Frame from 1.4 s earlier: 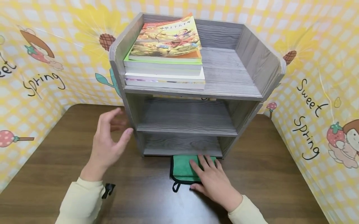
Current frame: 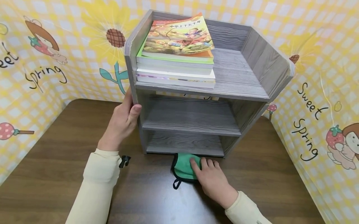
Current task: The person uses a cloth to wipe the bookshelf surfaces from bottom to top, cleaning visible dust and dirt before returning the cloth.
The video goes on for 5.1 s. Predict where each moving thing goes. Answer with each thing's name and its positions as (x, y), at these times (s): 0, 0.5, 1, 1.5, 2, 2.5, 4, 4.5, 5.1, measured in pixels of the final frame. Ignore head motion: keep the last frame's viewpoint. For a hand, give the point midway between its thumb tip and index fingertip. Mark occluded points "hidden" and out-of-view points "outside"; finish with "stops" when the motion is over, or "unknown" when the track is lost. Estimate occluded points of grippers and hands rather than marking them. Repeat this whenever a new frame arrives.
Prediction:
green cloth with black trim: (188, 167) (190, 163) (198, 158) (175, 149) (149, 147) (147, 144) (147, 150) (146, 150) (146, 147)
right hand: (192, 167) (192, 165) (195, 152) (172, 143) (145, 138) (137, 137) (141, 139) (141, 139) (139, 141)

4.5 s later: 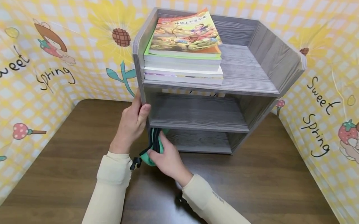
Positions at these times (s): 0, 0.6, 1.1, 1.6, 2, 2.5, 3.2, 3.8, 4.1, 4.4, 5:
green cloth with black trim: (154, 147) (153, 144) (154, 143) (155, 148) (153, 142) (161, 146) (160, 141) (166, 140) (160, 139) (170, 139) (161, 139)
right hand: (148, 137) (146, 139) (147, 141) (150, 138) (148, 141) (155, 142) (157, 134) (163, 132) (158, 131) (168, 132) (159, 131)

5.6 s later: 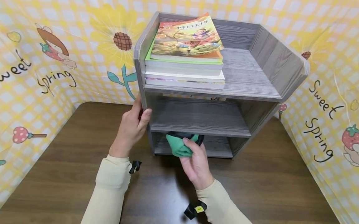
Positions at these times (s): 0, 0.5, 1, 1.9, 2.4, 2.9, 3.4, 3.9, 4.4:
green cloth with black trim: (182, 144) (162, 142) (187, 144) (180, 144) (196, 144) (182, 144) (216, 145) (197, 144) (228, 145)
right hand: (180, 138) (159, 135) (185, 138) (179, 138) (194, 138) (181, 137) (213, 137) (197, 138) (226, 139)

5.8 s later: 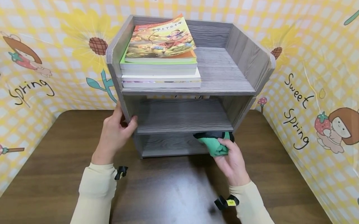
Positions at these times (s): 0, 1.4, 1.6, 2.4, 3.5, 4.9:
green cloth with black trim: (214, 142) (202, 145) (193, 140) (190, 148) (180, 148) (180, 146)
right hand: (212, 135) (196, 138) (194, 138) (201, 136) (176, 150) (239, 70)

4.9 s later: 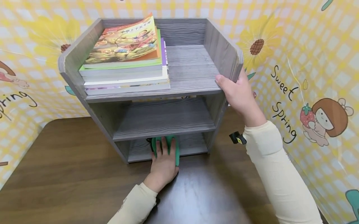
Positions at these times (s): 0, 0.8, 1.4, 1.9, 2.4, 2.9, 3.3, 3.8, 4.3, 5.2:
green cloth with black trim: (165, 148) (206, 143) (211, 140) (209, 141) (208, 141) (208, 141) (209, 141) (209, 148) (209, 138) (207, 140)
left hand: (171, 152) (202, 138) (208, 139) (205, 137) (204, 137) (204, 138) (206, 141) (204, 144) stops
right hand: (212, 67) (209, 75) (209, 77) (218, 83) (217, 98) (217, 104) stops

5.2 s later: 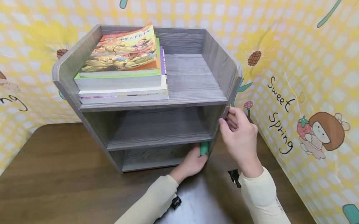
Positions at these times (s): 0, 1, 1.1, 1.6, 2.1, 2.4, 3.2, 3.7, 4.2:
green cloth with black trim: (204, 149) (205, 153) (205, 152) (204, 147) (206, 147) (207, 153) (145, 129) (164, 121) (165, 125)
left hand: (199, 154) (199, 150) (200, 151) (199, 152) (199, 154) (201, 152) (148, 134) (171, 128) (167, 129)
right hand: (215, 114) (216, 114) (216, 114) (216, 114) (216, 115) (216, 114) (216, 114) (217, 114) (201, 124)

